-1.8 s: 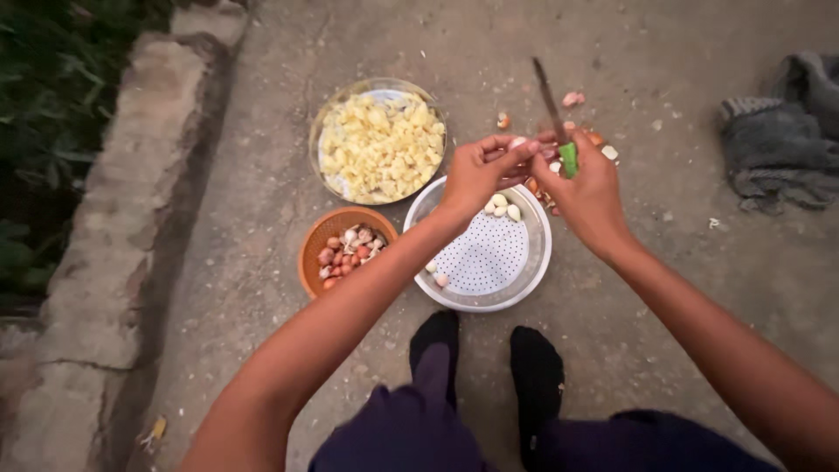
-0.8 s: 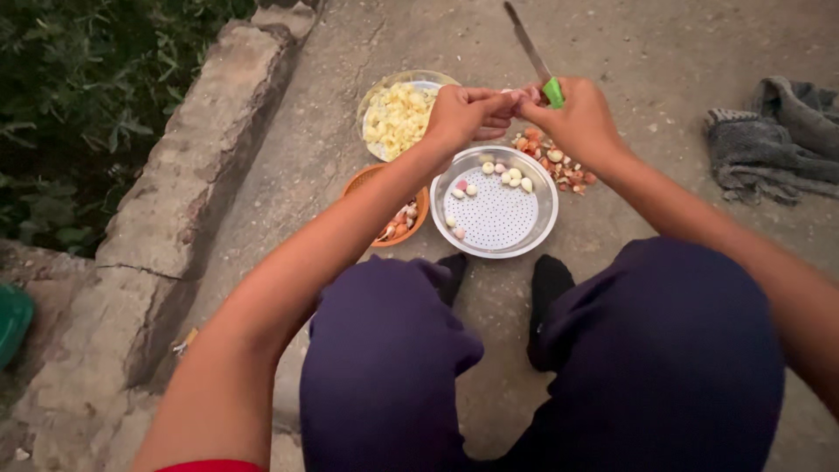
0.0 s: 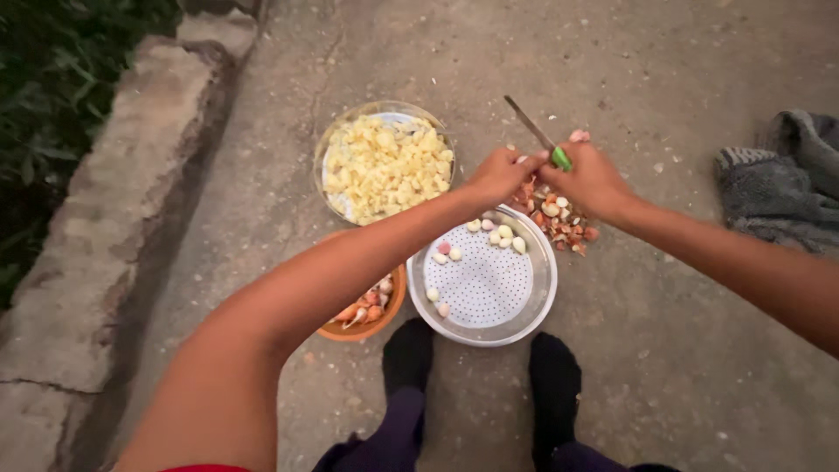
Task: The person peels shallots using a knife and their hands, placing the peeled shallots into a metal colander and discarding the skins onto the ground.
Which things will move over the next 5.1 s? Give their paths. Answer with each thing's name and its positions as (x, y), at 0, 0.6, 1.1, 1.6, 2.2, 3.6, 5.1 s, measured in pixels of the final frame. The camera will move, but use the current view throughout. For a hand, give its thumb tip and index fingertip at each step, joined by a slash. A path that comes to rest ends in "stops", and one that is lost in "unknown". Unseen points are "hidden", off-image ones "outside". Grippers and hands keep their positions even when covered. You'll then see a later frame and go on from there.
green-handled knife: (541, 136) (552, 151) (576, 177) (513, 192) (549, 182) (513, 194) (568, 206)
small pale pink shallot: (523, 160) (522, 178) (496, 197) (502, 203) (491, 209) (506, 198) (480, 221)
left hand: (540, 155)/(544, 176) (522, 168)/(530, 183) (491, 186)/(506, 199) (498, 202)/(510, 199) (493, 210)/(493, 206) (500, 203)/(517, 199) (342, 240)/(343, 238)
right hand: (544, 170)/(554, 174) (547, 179)/(551, 180) (554, 193)/(563, 192) (503, 211)/(509, 203) (534, 188)/(532, 190) (513, 204)/(521, 217) (565, 222)/(581, 221)

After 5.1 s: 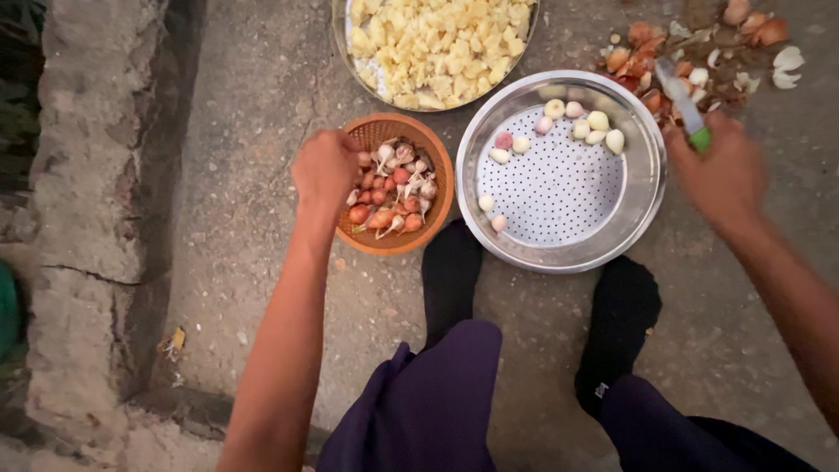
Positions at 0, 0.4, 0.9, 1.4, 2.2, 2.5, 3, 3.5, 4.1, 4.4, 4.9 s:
green-handled knife: (684, 105) (622, 139) (604, 159) (603, 163) (601, 160) (598, 176) (686, 79) (756, 13) (732, 58) (729, 62) (675, 96)
orange shallot with a sprout: (380, 218) (380, 218) (380, 218) (380, 218) (385, 221) (484, 168) (674, 111) (740, 60) (662, 82) (650, 87) (647, 101)
left hand: (352, 151)/(354, 147) (349, 177)/(340, 174) (398, 391)/(451, 336) (419, 330)/(428, 330) (391, 217)/(381, 204) (478, 188)/(487, 154) (666, 132)/(675, 107) (739, 82)/(737, 59) (649, 105)/(669, 62) (637, 98)/(648, 68) (618, 94)/(636, 106)
right hand: (673, 133)/(697, 130) (615, 160)/(638, 152) (598, 181)/(622, 176) (601, 185)/(621, 180) (597, 183)/(620, 173) (572, 182)/(579, 175) (684, 119)/(665, 128) (762, 59)/(713, 95) (760, 66)/(761, 95) (696, 96)/(717, 106) (644, 128)/(671, 134)

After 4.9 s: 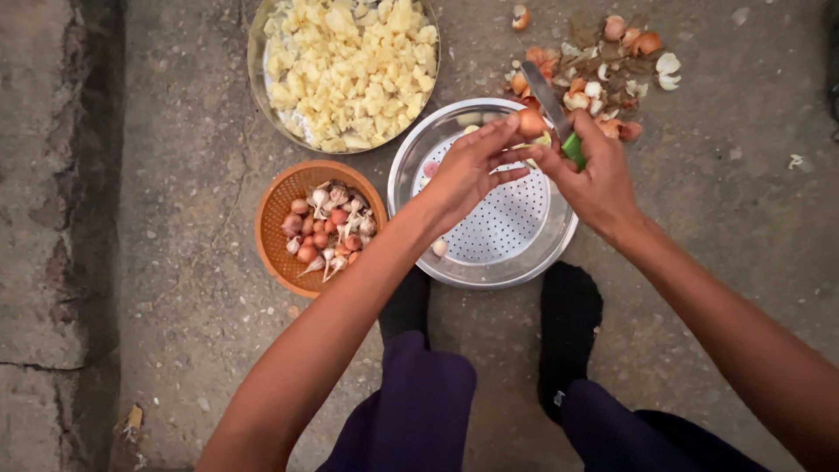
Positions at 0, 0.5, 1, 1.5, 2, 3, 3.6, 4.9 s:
green-handled knife: (554, 115) (604, 94) (618, 107) (610, 93) (594, 83) (526, 181) (612, 83) (492, 289)
orange shallot with a sprout: (530, 123) (583, 97) (610, 96) (596, 97) (578, 93) (612, 77) stops
small orange shallot: (349, 261) (349, 261) (349, 261) (349, 261) (349, 261) (349, 261) (349, 261) (372, 196)
left hand: (507, 119)/(528, 126) (536, 98)/(547, 104) (609, 108)/(617, 77) (599, 117)/(597, 75) (553, 132)/(539, 72) (335, 212)/(337, 207) (349, 251)/(352, 235) (393, 219)/(392, 193)
right hand: (534, 147)/(561, 148) (607, 90)/(587, 134) (648, 84)/(610, 136) (632, 77)/(611, 137) (590, 82)/(585, 127) (543, 193)/(556, 182) (595, 120)/(613, 99) (499, 295)/(492, 301)

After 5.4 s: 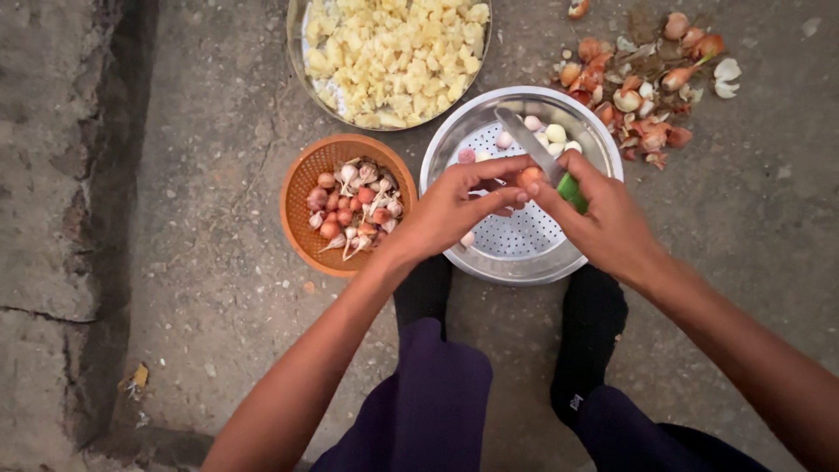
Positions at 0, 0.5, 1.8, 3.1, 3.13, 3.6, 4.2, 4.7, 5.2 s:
green-handled knife: (541, 157) (569, 130) (683, 65) (583, 105) (582, 105) (586, 108) (652, 130) (670, 133) (704, 77)
small orange shallot: (530, 178) (562, 158) (551, 137) (571, 136) (571, 136) (576, 126) (636, 103) (641, 92) (612, 95)
left hand: (523, 197)/(536, 161) (557, 177)/(565, 141) (539, 141)/(551, 125) (562, 138)/(583, 132) (563, 138)/(584, 131) (578, 137)/(577, 119) (621, 99)/(633, 83) (628, 89)/(635, 76) (606, 106)/(616, 79)
right hand: (534, 191)/(547, 186) (569, 166)/(570, 172) (662, 101)/(678, 100) (593, 134)/(565, 156) (593, 133)/(569, 160) (602, 135)/(593, 177) (665, 93)/(646, 148) (689, 94)/(665, 149) (678, 96)/(691, 104)

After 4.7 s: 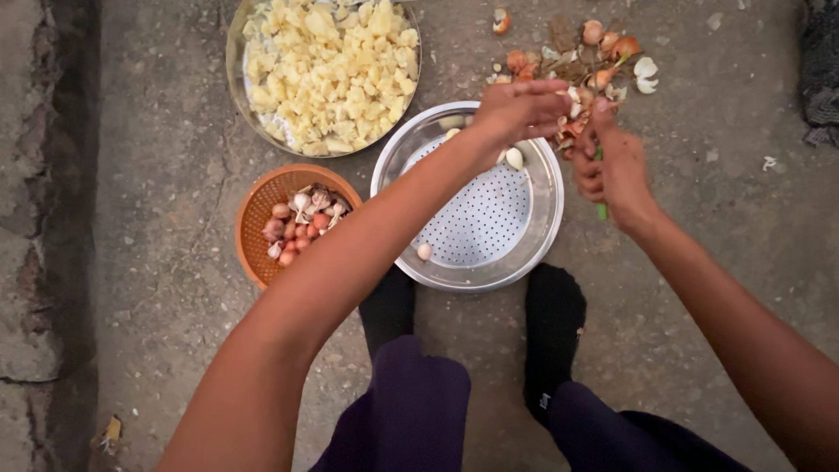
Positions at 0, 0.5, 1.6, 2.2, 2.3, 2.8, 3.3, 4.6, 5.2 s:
green-handled knife: (599, 138) (626, 84) (570, 96) (628, 78) (622, 76) (555, 92) (546, 102) (538, 105) (530, 80)
small orange shallot: (572, 102) (542, 108) (538, 104) (519, 100) (521, 100) (531, 113) (528, 122) (534, 124) (527, 101)
left hand: (560, 101)/(566, 88) (538, 119)/(546, 92) (528, 112)/(536, 98) (503, 95)/(520, 104) (507, 97)/(524, 105) (521, 120)/(530, 103) (528, 137)/(535, 105) (513, 121)/(536, 118) (524, 121)/(529, 94)
right hand: (609, 101)/(597, 153) (605, 103)/(620, 109) (546, 132)/(554, 120) (610, 105)/(633, 97) (618, 100)/(625, 100) (540, 124)/(544, 109) (531, 138)/(544, 120) (526, 143)/(553, 130) (539, 116)/(533, 144)

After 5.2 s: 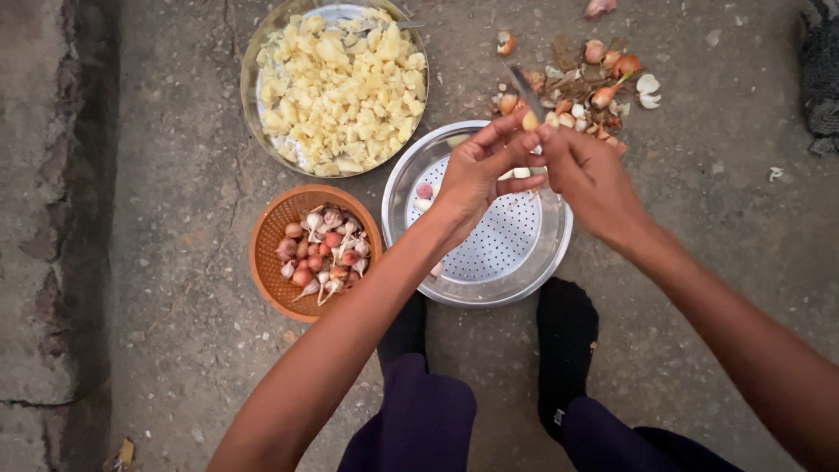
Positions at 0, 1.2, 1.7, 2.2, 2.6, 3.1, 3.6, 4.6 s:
green-handled knife: (534, 102) (554, 108) (558, 118) (556, 126) (574, 107) (556, 113) (551, 116) (551, 121)
small orange shallot: (531, 122) (532, 135) (535, 149) (536, 157) (527, 142) (530, 137) (534, 144) (515, 148)
left hand: (529, 141)/(533, 115) (535, 145)/(537, 104) (539, 159)/(547, 133) (543, 163)/(553, 140) (522, 148)/(533, 117) (522, 146)/(527, 119) (534, 153)/(534, 120) (526, 156)/(531, 129)
right hand: (544, 137)/(537, 163) (540, 146)/(540, 133) (544, 157)/(547, 143) (545, 166)/(545, 153) (545, 142)/(546, 138) (537, 149)/(535, 134) (537, 157)/(538, 140) (529, 154)/(532, 149)

